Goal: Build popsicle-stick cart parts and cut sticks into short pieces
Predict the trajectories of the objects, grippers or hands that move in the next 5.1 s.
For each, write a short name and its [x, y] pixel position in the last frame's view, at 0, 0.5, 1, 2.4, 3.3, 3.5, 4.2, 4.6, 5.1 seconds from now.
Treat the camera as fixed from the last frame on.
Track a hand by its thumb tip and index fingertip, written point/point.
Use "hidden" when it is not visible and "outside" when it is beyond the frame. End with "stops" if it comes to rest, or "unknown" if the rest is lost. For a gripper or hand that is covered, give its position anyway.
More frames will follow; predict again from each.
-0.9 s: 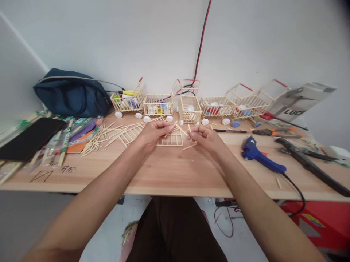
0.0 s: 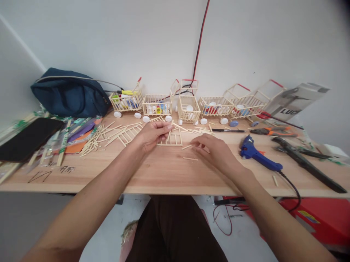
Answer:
joined wooden stick frame piece: [175, 125] [175, 125] [176, 126] [180, 132] [178, 132] stops
thin wooden stick: [187, 147] [188, 143] [193, 131] [196, 133] [193, 136] [192, 136] stops
left hand: [176, 128]/[173, 129] [176, 127]/[172, 128] [177, 127]/[174, 128] [181, 130]/[181, 139] [179, 131]/[179, 137] stops
right hand: [194, 148]/[191, 147] [195, 144]/[193, 146] [191, 129]/[193, 131] [192, 130]/[194, 134] [190, 131]/[189, 135] [190, 132]/[189, 132] stops

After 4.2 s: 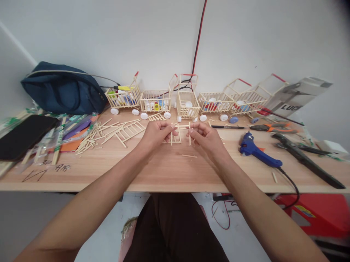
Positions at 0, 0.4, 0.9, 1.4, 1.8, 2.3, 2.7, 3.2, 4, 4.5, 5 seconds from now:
joined wooden stick frame piece: [175, 129] [175, 129] [175, 128] [175, 129] [176, 128] [189, 114] [190, 115] [193, 114] [190, 108] stops
thin wooden stick: [190, 133] [189, 133] [189, 134] [188, 134] [188, 134] [196, 126] [202, 120] [199, 116] [204, 113] stops
left hand: [176, 127]/[177, 133] [175, 127]/[176, 133] [175, 127]/[176, 134] [175, 127]/[176, 134] [176, 126]/[176, 134] [184, 108]/[183, 115] [185, 112]/[183, 119] [191, 117]/[191, 115] [182, 110]/[182, 107] stops
right hand: [188, 131]/[189, 129] [188, 132]/[189, 129] [188, 131]/[189, 130] [188, 131]/[189, 130] [188, 131]/[189, 130] [196, 122]/[200, 124] [203, 116]/[202, 116] [198, 113]/[198, 117] [202, 108]/[204, 112] stops

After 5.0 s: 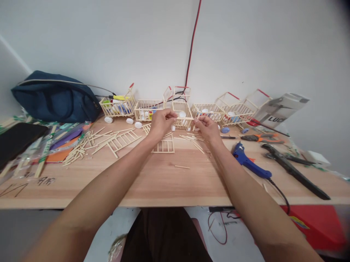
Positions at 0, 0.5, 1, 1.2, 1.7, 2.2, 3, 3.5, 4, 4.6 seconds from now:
joined wooden stick frame piece: [183, 119] [183, 119] [182, 119] [182, 119] [184, 119] [181, 124] [184, 119] [184, 120] [178, 129] [170, 134]
thin wooden stick: [194, 124] [194, 125] [194, 124] [194, 125] [194, 126] [188, 130] [194, 125] [193, 126] [189, 132] [180, 140]
left hand: [175, 119]/[177, 119] [174, 119]/[177, 119] [175, 120]/[177, 119] [174, 120]/[176, 119] [177, 118]/[178, 116] [176, 125]/[180, 124] [177, 118]/[180, 121] [176, 121]/[179, 122] [176, 130]/[177, 130] [169, 137]/[168, 138]
right hand: [194, 120]/[196, 122] [194, 119]/[196, 123] [194, 120]/[196, 123] [194, 120]/[196, 123] [193, 121]/[195, 125] [187, 125]/[190, 127] [193, 118]/[195, 122] [193, 120]/[195, 124] [186, 128]/[189, 130] [182, 145]/[185, 149]

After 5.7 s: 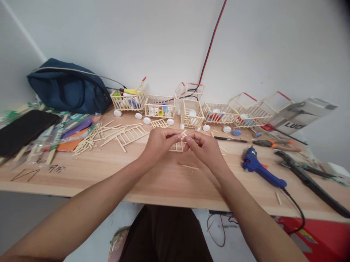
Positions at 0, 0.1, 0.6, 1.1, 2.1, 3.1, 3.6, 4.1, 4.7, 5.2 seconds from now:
joined wooden stick frame piece: [182, 136] [181, 136] [181, 136] [182, 135] [185, 136] [183, 136] [181, 137] [178, 139] [175, 143] [174, 144]
left hand: [183, 137]/[186, 136] [182, 137]/[185, 139] [181, 138]/[182, 142] [184, 138]/[182, 136] [186, 135]/[187, 137] [184, 137]/[182, 138] [183, 140]/[180, 141] [184, 136]/[183, 141] [181, 138]/[181, 144] [180, 141]/[179, 147]
right hand: [186, 139]/[184, 145] [186, 139]/[184, 146] [186, 140]/[184, 149] [185, 140]/[185, 148] [188, 140]/[184, 142] [186, 141]/[184, 148] [185, 145]/[186, 155] [186, 143]/[186, 152] [184, 144]/[185, 155] [184, 146]/[183, 156]

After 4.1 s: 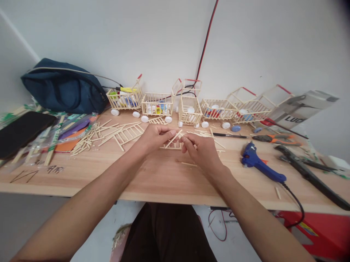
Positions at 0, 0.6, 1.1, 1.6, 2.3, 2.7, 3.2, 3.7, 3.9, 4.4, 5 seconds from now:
joined wooden stick frame piece: [175, 137] [173, 140] [172, 142] [178, 134] [171, 126] [169, 125] [170, 127] [172, 129] [172, 130] [174, 131] [173, 133]
thin wooden stick: [188, 140] [186, 142] [185, 143] [188, 137] [181, 130] [180, 129] [181, 129] [185, 130] [185, 130] [185, 133] [186, 133]
short wooden stick: [221, 151] [221, 151] [221, 151] [221, 151] [221, 151] [221, 151] [212, 152] [193, 149] [185, 146] [177, 141] [177, 139]
left hand: [181, 133]/[181, 138] [178, 136]/[178, 141] [177, 138]/[177, 144] [178, 135]/[178, 138] [173, 129]/[170, 130] [174, 127]/[168, 128] [174, 129]/[169, 129] [174, 130]/[172, 130] [176, 130]/[173, 131] [177, 133]/[174, 134] [176, 132]/[174, 135]
right hand: [184, 140]/[183, 150] [181, 141]/[183, 152] [182, 144]/[181, 154] [185, 138]/[184, 148] [209, 134]/[206, 137] [219, 149]/[215, 150] [213, 150]/[212, 152] [195, 147]/[196, 148] [189, 144]/[190, 145] [184, 139]/[190, 142] [184, 140]/[188, 142]

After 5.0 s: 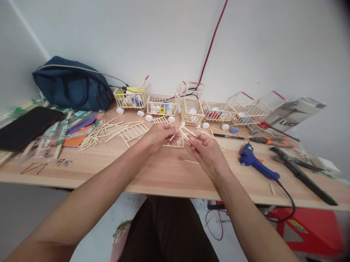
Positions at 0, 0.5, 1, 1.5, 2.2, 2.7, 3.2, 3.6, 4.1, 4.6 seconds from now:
short wooden stick: [185, 135] [186, 136] [191, 150] [199, 158] [199, 158] [199, 158] [199, 158] hidden hidden hidden
blue hot glue gun: [255, 162] [255, 162] [255, 162] [253, 157] [284, 147] [214, 142] [201, 140] stops
right hand: [188, 137]/[191, 140] [188, 137]/[191, 139] [198, 151]/[197, 152] [247, 156]/[250, 154] [266, 151]/[268, 159] [207, 149]/[203, 154] [197, 148]/[198, 156] stops

